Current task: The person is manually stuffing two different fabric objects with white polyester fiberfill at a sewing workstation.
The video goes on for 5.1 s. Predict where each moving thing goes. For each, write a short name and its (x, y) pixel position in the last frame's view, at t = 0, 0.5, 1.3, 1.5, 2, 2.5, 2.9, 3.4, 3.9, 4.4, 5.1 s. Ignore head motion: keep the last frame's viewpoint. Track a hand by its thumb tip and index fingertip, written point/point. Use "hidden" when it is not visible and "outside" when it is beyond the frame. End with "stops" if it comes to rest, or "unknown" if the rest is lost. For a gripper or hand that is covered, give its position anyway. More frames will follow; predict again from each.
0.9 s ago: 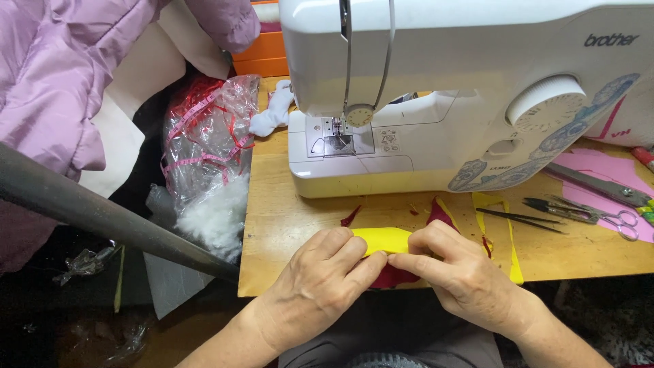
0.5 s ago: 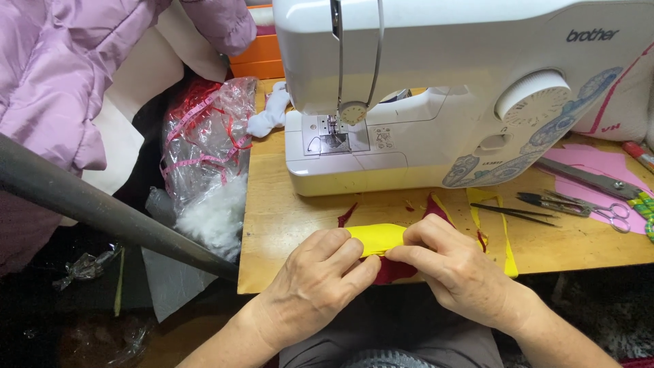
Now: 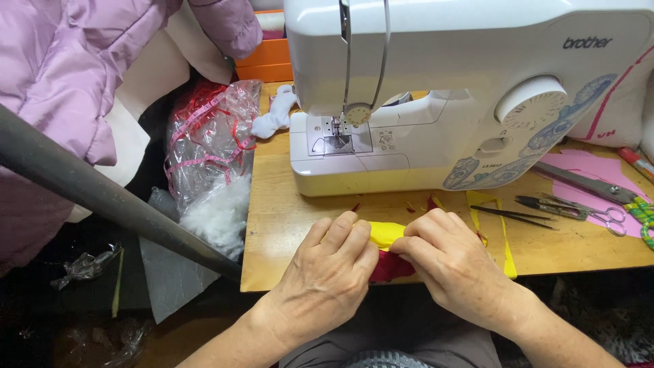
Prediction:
yellow and red fabric piece: (384, 250) (388, 242) (380, 236) stops
left hand: (360, 259)/(362, 257) (371, 242)/(361, 263) (367, 244)/(364, 232) (371, 239)/(361, 231) (368, 232)/(362, 234) (365, 229)/(357, 232) (360, 229)/(351, 232) (359, 228)/(349, 231) (356, 226)/(348, 229) (359, 224)/(355, 225) (363, 232)/(353, 233)
right hand: (405, 250)/(397, 250) (409, 246)/(409, 249) (391, 230)/(402, 230) (395, 225)/(405, 229) (397, 231)/(384, 231) (392, 240)/(386, 231) (391, 233)/(394, 224) (390, 232)/(389, 228) (392, 228)/(394, 228) (397, 223)/(393, 225) (393, 234)/(392, 233)

